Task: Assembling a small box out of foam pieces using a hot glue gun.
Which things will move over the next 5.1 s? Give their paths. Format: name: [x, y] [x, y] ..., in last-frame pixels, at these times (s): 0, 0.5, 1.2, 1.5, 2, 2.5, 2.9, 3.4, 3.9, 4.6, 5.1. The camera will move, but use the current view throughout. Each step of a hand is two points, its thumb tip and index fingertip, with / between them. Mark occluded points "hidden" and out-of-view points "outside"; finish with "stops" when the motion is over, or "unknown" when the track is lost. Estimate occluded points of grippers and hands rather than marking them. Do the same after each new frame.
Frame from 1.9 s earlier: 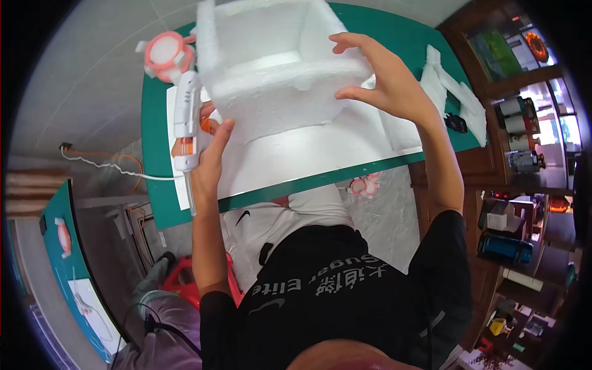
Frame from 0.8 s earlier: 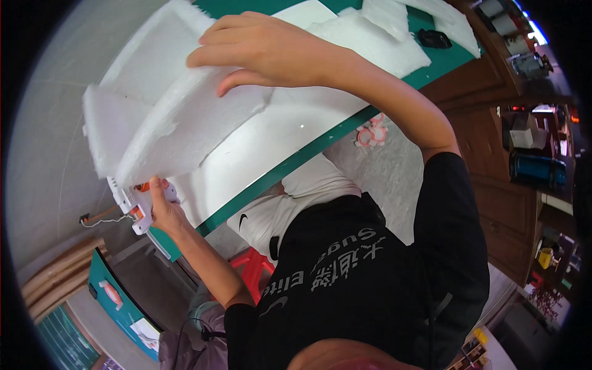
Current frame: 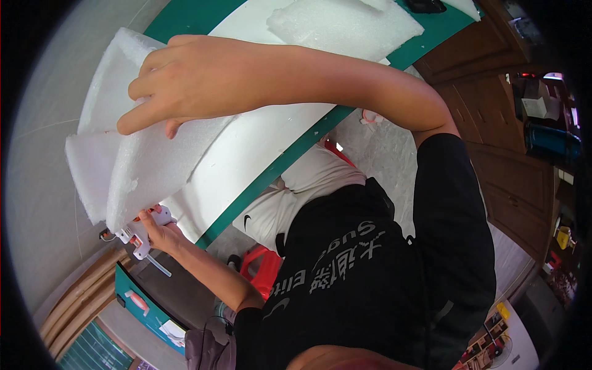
white foam box: [141, 137] [143, 135] [133, 134] [121, 161] [121, 170] [121, 168] [122, 167] [123, 190] [122, 188] [121, 123] [131, 116]
white hot glue gun: [137, 236] [137, 235] [139, 199] [143, 190] [141, 182] [141, 182] [140, 181] [141, 197] [141, 198] [138, 214] [135, 219]
left hand: [143, 208]/[134, 211] [145, 209]/[134, 211] [160, 184]/[146, 182] [160, 177]/[147, 173] [161, 176]/[149, 171] [159, 176]/[150, 171] [159, 176]/[150, 170] [157, 189]/[149, 182] [154, 191]/[151, 184] [153, 198]/[146, 191] [148, 203]/[140, 198]
right hand: [168, 128]/[132, 126] [164, 109]/[129, 123] [185, 113]/[147, 90] [134, 185]/[79, 186] [135, 190]/[88, 196] [137, 189]/[91, 188] [134, 189]/[95, 181] [133, 189]/[94, 182] [135, 188]/[95, 182] [136, 199]/[103, 198] [134, 202]/[111, 197]

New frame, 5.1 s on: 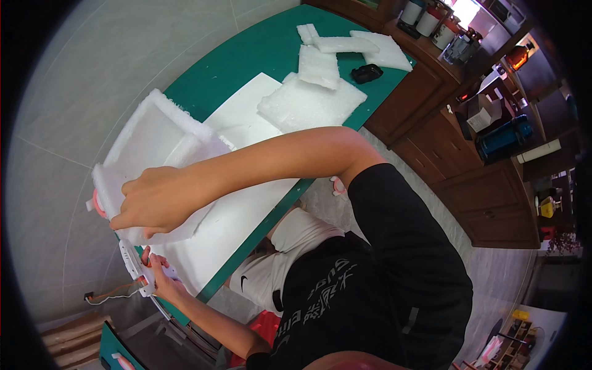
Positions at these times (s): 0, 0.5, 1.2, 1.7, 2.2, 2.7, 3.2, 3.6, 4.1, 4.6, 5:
white foam box: [159, 162] [157, 161] [158, 161] [157, 159] [151, 171] [150, 167] [156, 163] [157, 162] [152, 175] [137, 217] [148, 204]
white hot glue gun: [137, 268] [137, 269] [138, 269] [138, 269] [143, 266] [140, 266] [140, 266] [141, 264] [145, 262] [155, 240] [160, 231]
left hand: [151, 255]/[143, 250] [153, 256]/[143, 252] [152, 256]/[144, 251] [155, 256]/[147, 251] [158, 253]/[150, 248] [157, 255]/[148, 249] [154, 255]/[149, 249] [156, 254]/[148, 249] [161, 251]/[153, 246] [174, 235]/[164, 233] [183, 230]/[172, 228]
right hand: [150, 236]/[129, 226] [149, 236]/[126, 227] [148, 235]/[128, 227] [149, 234]/[127, 226] [153, 230]/[123, 224] [149, 231]/[122, 223] [152, 234]/[127, 226] [152, 231]/[126, 224] [154, 225]/[123, 219] [156, 217]/[119, 213] [161, 211]/[124, 200]

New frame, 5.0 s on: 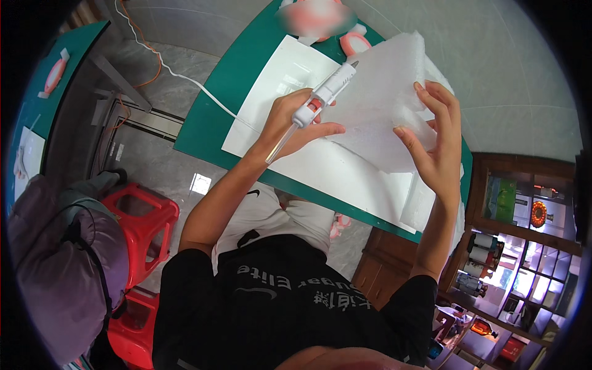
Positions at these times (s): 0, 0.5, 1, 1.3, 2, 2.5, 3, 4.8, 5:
white foam box: [387, 102] [380, 104] [378, 105] [377, 105] [378, 101] [375, 100] [380, 98] [394, 88] [395, 89]
white hot glue gun: [324, 95] [278, 73] [268, 78] [269, 73] [268, 75] [286, 86] [282, 119] [323, 104] [323, 103]
left hand: [341, 132]/[326, 110] [315, 103]/[299, 84] [302, 101]/[287, 86] [296, 101]/[283, 86] [295, 103]/[281, 88] [297, 115]/[290, 98] [280, 140]/[274, 131] [324, 125]/[304, 108] [322, 124]/[302, 108]
right hand: [396, 128]/[414, 87] [400, 127]/[417, 84] [401, 125]/[419, 85] [405, 129]/[424, 81] [408, 138]/[436, 84] [408, 132]/[422, 85] [404, 132]/[422, 82] [401, 144]/[421, 86] [400, 144]/[421, 85]

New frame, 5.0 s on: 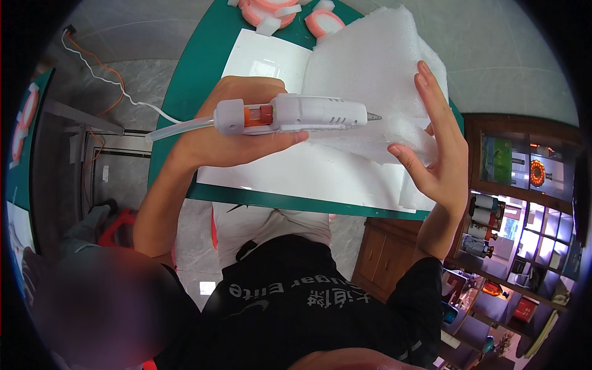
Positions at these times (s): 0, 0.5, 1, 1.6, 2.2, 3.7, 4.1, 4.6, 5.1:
white hot glue gun: [292, 114] [282, 114] [266, 115] [264, 117] [268, 124] [294, 110] [288, 109] [282, 114] [279, 116]
left hand: [296, 140]/[269, 124] [291, 142]/[273, 122] [274, 141]/[257, 124] [266, 144]/[255, 127] [275, 147]/[259, 129] [301, 139]/[282, 123] [296, 137]/[276, 121] [289, 140]/[273, 126] [284, 140]/[267, 128]
right hand: [390, 147]/[410, 77] [393, 141]/[409, 81] [377, 137]/[414, 76] [373, 134]/[411, 74] stops

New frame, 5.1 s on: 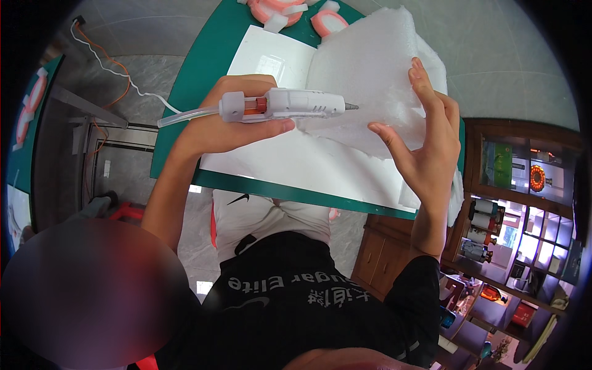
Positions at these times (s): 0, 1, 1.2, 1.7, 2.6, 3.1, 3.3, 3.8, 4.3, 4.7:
white foam box: [375, 82] [376, 83] [376, 83] [377, 82] [373, 82] [373, 81] [375, 81] [397, 93] [416, 104] [384, 87]
white hot glue gun: [285, 105] [279, 107] [279, 107] [269, 110] [257, 101] [256, 100] [252, 102] [237, 101] [224, 100] [223, 96]
left hand: [289, 128]/[272, 116] [282, 130]/[264, 118] [282, 129]/[262, 119] [272, 131]/[254, 120] [262, 122]/[246, 112] [263, 121]/[248, 110] [259, 122]/[247, 112] [245, 121]/[242, 111] [237, 119]/[235, 108] [236, 114]/[233, 103]
right hand: [373, 126]/[408, 71] [373, 126]/[407, 71] [373, 127]/[407, 70] [374, 125]/[408, 72] [361, 125]/[413, 68] [362, 122]/[412, 70] [362, 123]/[410, 69] [376, 134]/[424, 70] [436, 145]/[480, 120] [393, 158]/[421, 130]

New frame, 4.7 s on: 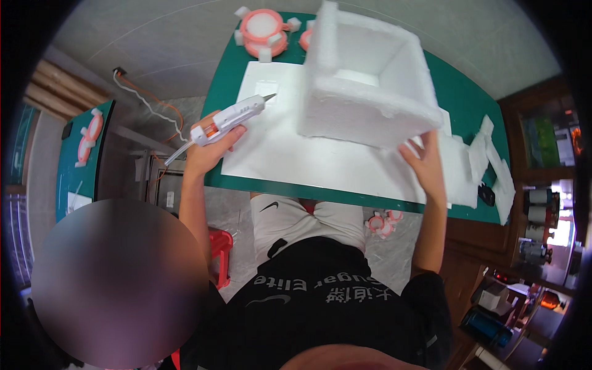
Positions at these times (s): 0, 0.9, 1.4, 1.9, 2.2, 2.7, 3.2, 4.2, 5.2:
white foam box: [368, 79] [335, 85] [332, 84] [337, 96] [349, 93] [361, 86] [366, 61] [338, 90] [326, 95]
white hot glue gun: [229, 118] [205, 124] [204, 127] [191, 142] [163, 161] [174, 156] [213, 127] [220, 120] [230, 91]
left hand: [241, 130]/[239, 123] [220, 132]/[220, 120] [217, 136]/[216, 125] [213, 147]/[210, 135] [190, 152]/[185, 145] [197, 157]/[194, 147] [225, 139]/[221, 124] [234, 132]/[232, 121] [235, 110]/[244, 96]
right hand: [397, 145]/[424, 110] [382, 171]/[395, 135] [426, 52]/[407, 41] [388, 56]/[373, 41] [401, 60]/[375, 43] [406, 58]/[402, 20] [317, 143]/[300, 80] [297, 87]/[301, 37] [306, 93]/[309, 30]

